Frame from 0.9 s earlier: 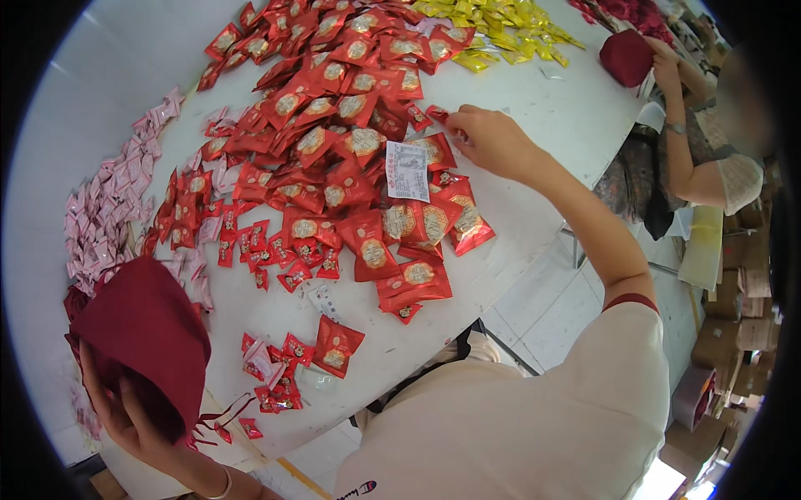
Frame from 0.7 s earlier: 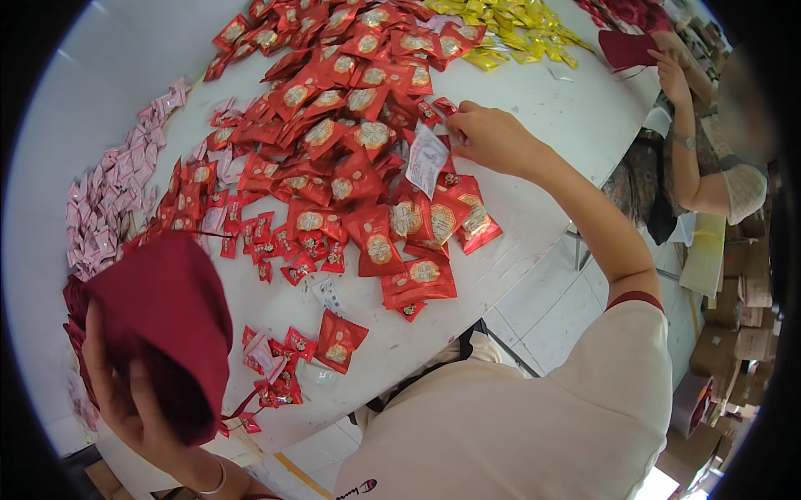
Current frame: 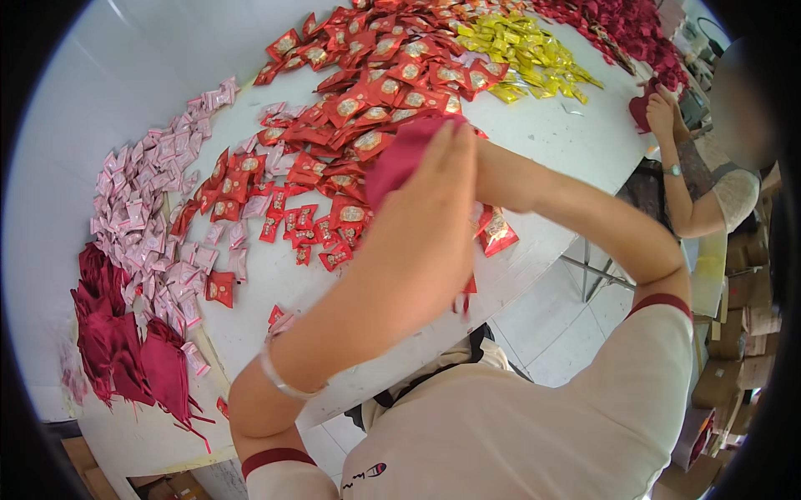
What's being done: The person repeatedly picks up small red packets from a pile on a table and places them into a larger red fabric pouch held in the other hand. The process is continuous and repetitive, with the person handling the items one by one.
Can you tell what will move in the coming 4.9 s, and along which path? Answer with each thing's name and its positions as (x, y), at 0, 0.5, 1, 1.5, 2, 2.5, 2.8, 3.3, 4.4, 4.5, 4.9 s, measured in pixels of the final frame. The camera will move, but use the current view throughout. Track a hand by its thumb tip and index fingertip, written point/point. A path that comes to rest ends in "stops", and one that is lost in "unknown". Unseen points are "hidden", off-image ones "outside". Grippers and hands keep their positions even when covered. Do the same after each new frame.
dark red fabric pouch: (403, 156) (587, 84) (510, 119) (510, 119) (510, 119) hidden hidden hidden hidden hidden hidden
dark red fabric pouch: (165, 365) (165, 365) (165, 365) (160, 350) (156, 367) (163, 364) (131, 391) (146, 427) (157, 376) (160, 373) (189, 340)
handful of red and pink packets: hidden hidden hidden hidden hidden (220, 115) (234, 173) hidden (407, 261) (526, 160) (475, 135)
left hand: (449, 208)/(453, 131) (567, 174)/(563, 70) (174, 384)/(157, 372) (178, 384)/(175, 382) (140, 393)/(136, 383) (156, 392)/(155, 388) (114, 422)/(112, 415) (121, 452)/(118, 444) (105, 399)/(98, 386) (103, 389)/(95, 372) (106, 350)/(111, 334)
right hand: (428, 190)/(415, 180) (586, 79)/(573, 60) (487, 41)/(487, 33) (316, 69)/(316, 49) (218, 120)/(215, 106) (205, 126)/(208, 114) (239, 199)/(231, 178) (314, 305)/(287, 320) (414, 268)/(395, 251) (508, 171)/(509, 152) (472, 149)/(467, 131)

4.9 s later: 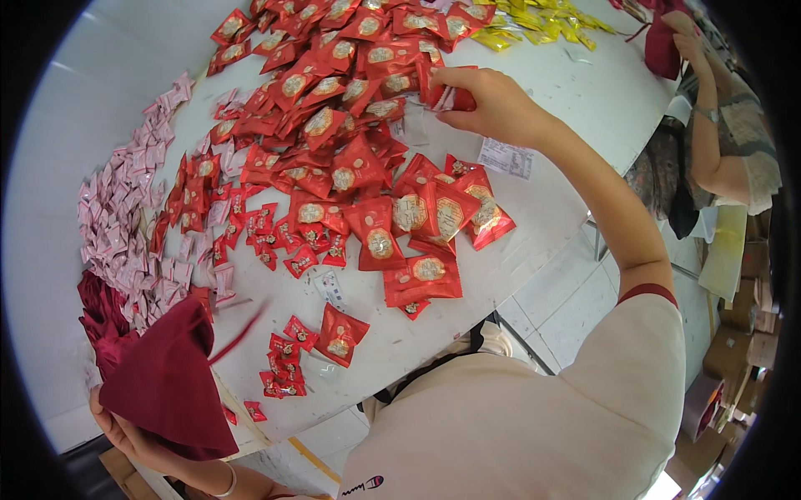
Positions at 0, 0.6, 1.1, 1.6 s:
dark red fabric pouch: (169, 381) (176, 368) (244, 292) (374, 156)
handful of red and pink packets: (453, 97) (436, 49) (484, 105) hidden
left hand: (107, 405)/(107, 386) (104, 387)/(100, 364) (178, 261)/(181, 255) (525, 187)/(511, 165)
right hand: (451, 115)/(442, 93) (425, 64)/(439, 40) (449, 111)/(428, 66) (400, 128)/(364, 137)

